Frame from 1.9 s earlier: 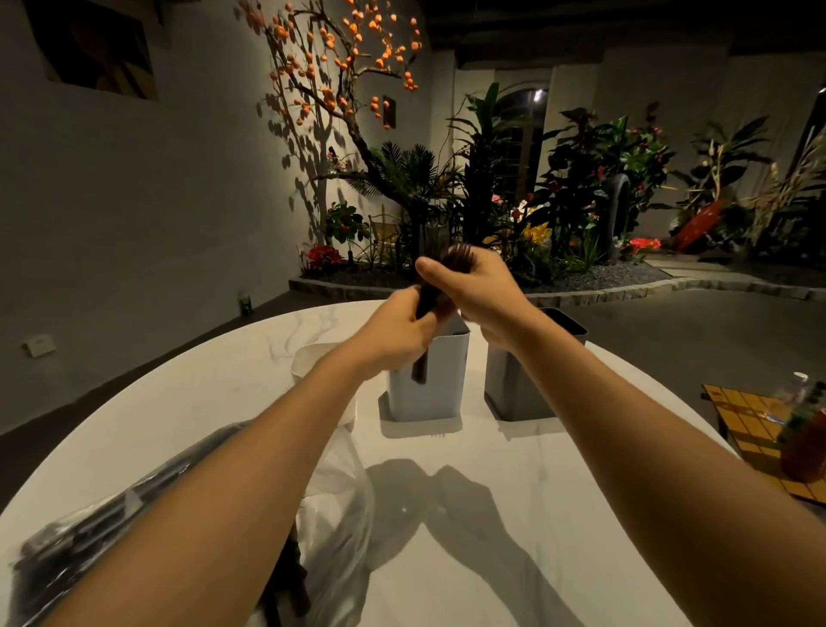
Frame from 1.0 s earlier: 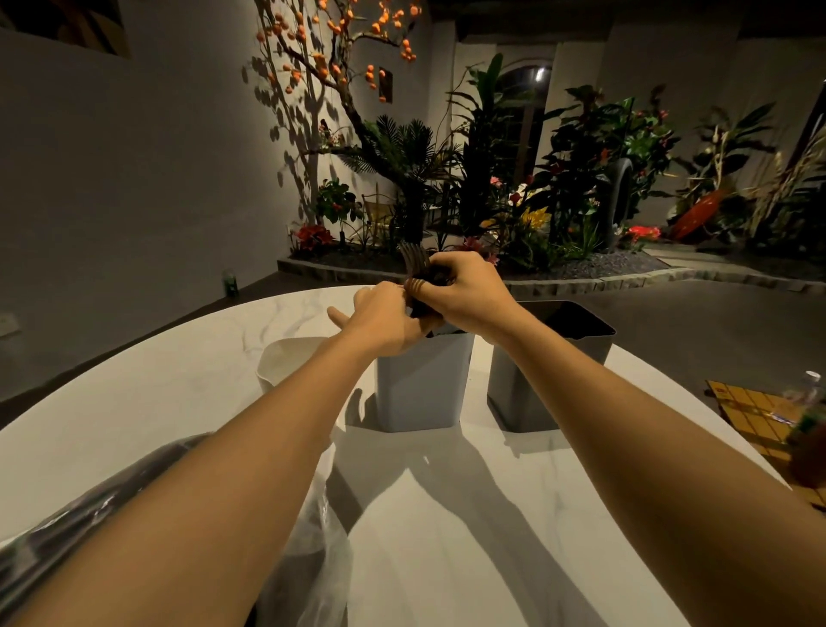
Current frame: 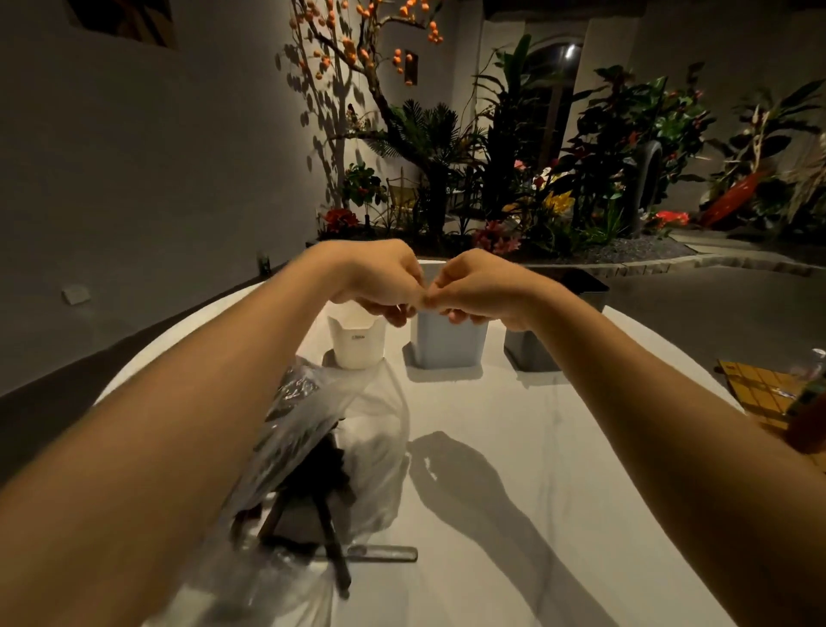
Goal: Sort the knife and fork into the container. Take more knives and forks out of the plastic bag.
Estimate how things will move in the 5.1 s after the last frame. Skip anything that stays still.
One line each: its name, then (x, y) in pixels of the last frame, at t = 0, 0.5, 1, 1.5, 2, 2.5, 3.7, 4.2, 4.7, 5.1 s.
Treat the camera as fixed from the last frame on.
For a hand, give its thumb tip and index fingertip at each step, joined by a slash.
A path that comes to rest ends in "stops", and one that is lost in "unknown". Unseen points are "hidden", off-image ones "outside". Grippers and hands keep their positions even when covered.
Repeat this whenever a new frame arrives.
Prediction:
clear plastic cutlery bag: (290, 478) (264, 483) (261, 474) (263, 463) (264, 464) (257, 462) (249, 453) (252, 437) (254, 442) (255, 443)
bundle of mixed plastic cutlery: (314, 472) (314, 472) (316, 472) (279, 445) (287, 438) (294, 446) (322, 449) (321, 425) (330, 430) (323, 434)
left hand: (428, 307)/(426, 312) (315, 447)/(321, 432) (295, 517)/(319, 449) (241, 483)/(277, 383) (245, 486)/(282, 423) (256, 489)/(290, 403) (297, 454)/(304, 385) (298, 427)/(296, 373) (301, 446)/(304, 375) (304, 448)/(310, 366)
right hand: (423, 303)/(428, 306) (332, 508)/(338, 490) (309, 530)/(347, 493) (269, 492)/(287, 390) (277, 459)/(299, 420) (260, 479)/(303, 439) (319, 460)/(327, 465) (335, 452)/(346, 451) (348, 476)/(357, 458) (342, 478)/(347, 475)

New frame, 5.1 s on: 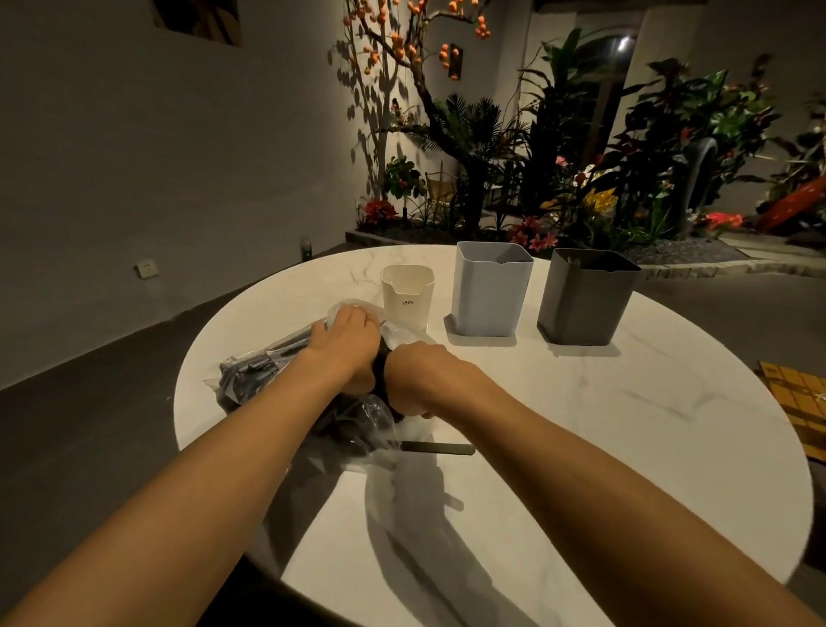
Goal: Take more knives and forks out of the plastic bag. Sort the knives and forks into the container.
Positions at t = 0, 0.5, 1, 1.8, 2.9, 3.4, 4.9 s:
clear plastic cutlery bag: (316, 388) (322, 398) (333, 402) (339, 404) (308, 379) stops
bundle of mixed plastic cutlery: (385, 368) (404, 361) (410, 337) (541, 302) (509, 283) (498, 303) (469, 294)
left hand: (366, 383)/(371, 319) (394, 389)/(407, 335) (395, 351)/(405, 334) (468, 233)/(430, 209) (558, 302)/(533, 298) (523, 307)/(527, 329) (494, 277)/(491, 304)
right hand: (402, 398)/(405, 398) (419, 374)/(417, 376) (423, 352)/(415, 351) (548, 333)/(537, 331) (499, 338)/(495, 311) (512, 382)/(517, 344) (551, 207)/(540, 213)

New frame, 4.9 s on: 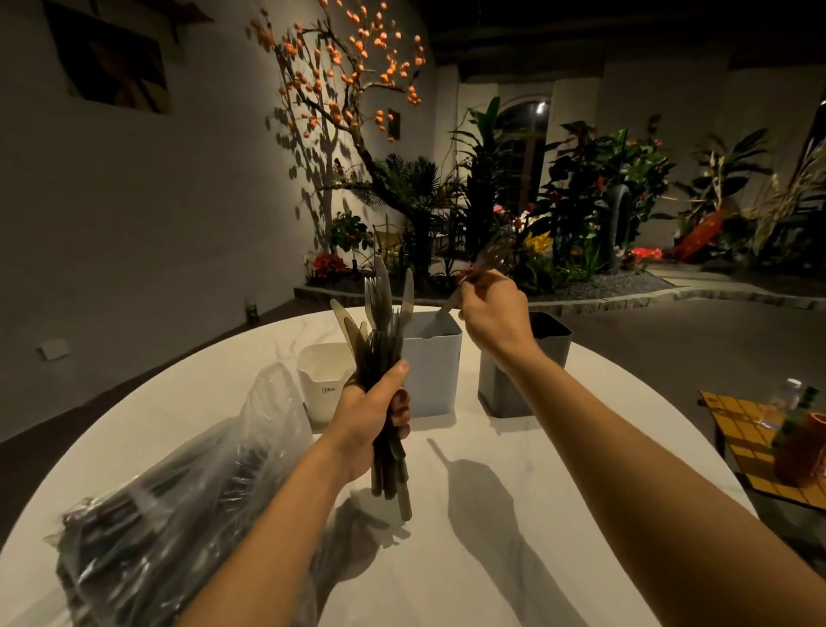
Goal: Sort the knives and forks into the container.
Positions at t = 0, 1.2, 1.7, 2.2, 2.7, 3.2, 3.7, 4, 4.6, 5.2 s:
bundle of mixed plastic cutlery: (383, 388) (400, 407) (412, 421) (411, 426) (405, 426) (397, 429) (402, 421) (404, 424) (401, 442) (434, 422)
bunch of dark plastic knives: (467, 284) (492, 294) (506, 291) (437, 332) (475, 287) (486, 360) (423, 348) (430, 339) (501, 307) (514, 323)
left hand: (410, 364)/(409, 397) (430, 386)/(425, 412) (450, 404)/(434, 431) (449, 408)/(442, 419) (442, 414)/(434, 424) (426, 393)/(425, 423) (424, 400)/(430, 403) (431, 395)/(435, 394) (432, 422)/(430, 421) (460, 375)/(474, 405)
right hand: (466, 281)/(456, 287) (470, 273)/(465, 282) (489, 264)/(485, 267) (391, 344)/(411, 344) (442, 264)/(433, 283) (448, 322)/(447, 331) (380, 365)/(409, 364) (408, 348)/(418, 352) (500, 248)/(484, 256) (488, 275)/(476, 295)

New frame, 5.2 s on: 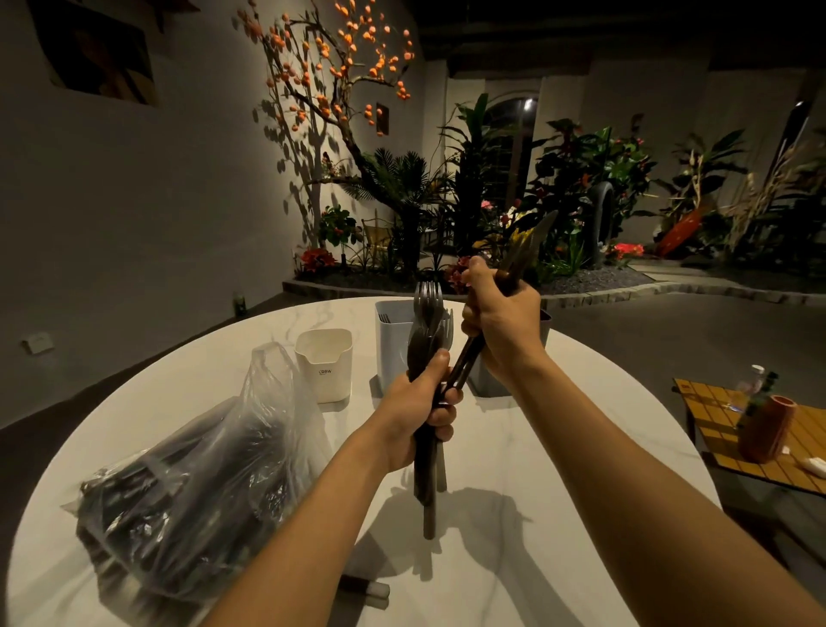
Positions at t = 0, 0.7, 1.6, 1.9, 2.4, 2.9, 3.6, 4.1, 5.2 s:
bundle of mixed plastic cutlery: (426, 394) (421, 396) (444, 386) (445, 376) (441, 355) (438, 351) (443, 367) (434, 375) (423, 387)
bunch of dark plastic knives: (497, 304) (487, 320) (509, 317) (553, 267) (521, 286) (510, 315) hidden hidden hidden
bunch of dark plastic forks: hidden hidden hidden hidden hidden hidden hidden (457, 294) (504, 270)
left hand: (449, 352)/(462, 380) (452, 373)/(457, 380) (470, 361)/(473, 371) (469, 354)/(467, 368) (464, 336)/(462, 347) (462, 331)/(461, 344) (461, 334)/(471, 349) (456, 328)/(477, 334) (460, 342)/(467, 361)
right hand: (474, 262)/(463, 280) (467, 311)/(464, 337) (485, 314)/(486, 324) (534, 251)/(536, 268) (496, 294)/(512, 300) (483, 276)/(514, 285) (453, 308)/(442, 317) (458, 302)/(461, 309) (500, 244)/(483, 247)

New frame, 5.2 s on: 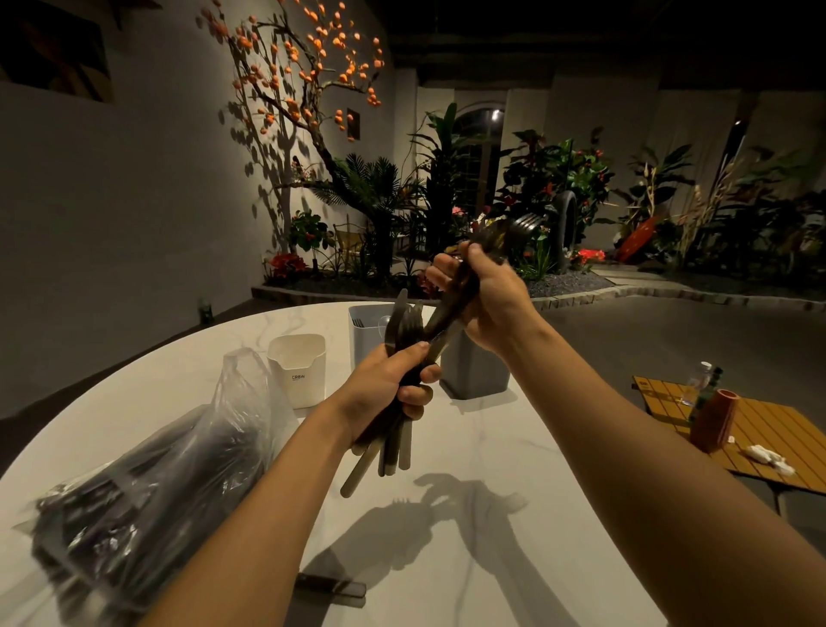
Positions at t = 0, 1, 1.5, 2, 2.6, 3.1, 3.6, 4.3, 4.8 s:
bundle of mixed plastic cutlery: (395, 388) (399, 388) (373, 383) (356, 368) (351, 350) (354, 350) (363, 350) (337, 362) (344, 366)
bunch of dark plastic forks: (471, 274) (455, 279) (493, 292) (446, 275) (432, 252) (403, 294) (393, 298) (373, 307) (373, 307)
single dark plastic fork: hidden hidden hidden hidden hidden hidden (388, 319) (408, 262) (400, 312)
left hand: (430, 344)/(437, 362) (432, 352)/(441, 348) (399, 344)/(412, 343) (374, 331)/(387, 323) (364, 323)/(374, 311) (368, 324)/(379, 313) (385, 318)/(397, 322) (361, 324)/(372, 335) (366, 332)/(375, 339)
right hand: (467, 249)/(451, 253) (432, 271)/(425, 289) (459, 270)/(460, 285) (441, 254)/(421, 287) (416, 233)/(419, 265) (370, 303)/(395, 305) (375, 297)/(367, 313) (439, 232)/(433, 239) (418, 295)/(412, 295)

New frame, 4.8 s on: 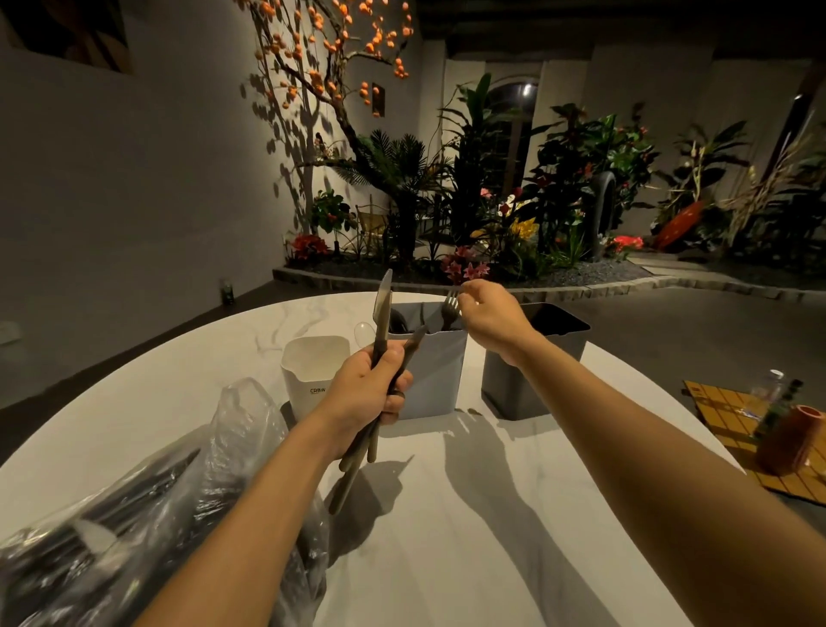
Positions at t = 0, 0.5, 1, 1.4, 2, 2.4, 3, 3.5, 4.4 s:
bundle of mixed plastic cutlery: (374, 385) (368, 385) (384, 383) (404, 379) (407, 378) (396, 385) (413, 372) (415, 365) (471, 351)
left hand: (403, 343)/(414, 350) (375, 310)/(418, 344) (388, 329)/(420, 347) (408, 331)/(441, 357) (412, 350)/(441, 352) (399, 353)/(429, 351) (407, 365)/(429, 382) (413, 347)/(437, 362) (451, 341)/(480, 365)
right hand: (466, 295)/(457, 294) (403, 325)/(400, 351) (420, 294)/(420, 301) (399, 310)/(385, 336) (424, 305)/(394, 334) (446, 304)/(416, 336) (450, 299)/(444, 314) (412, 344)/(404, 355) (460, 338)/(459, 345)

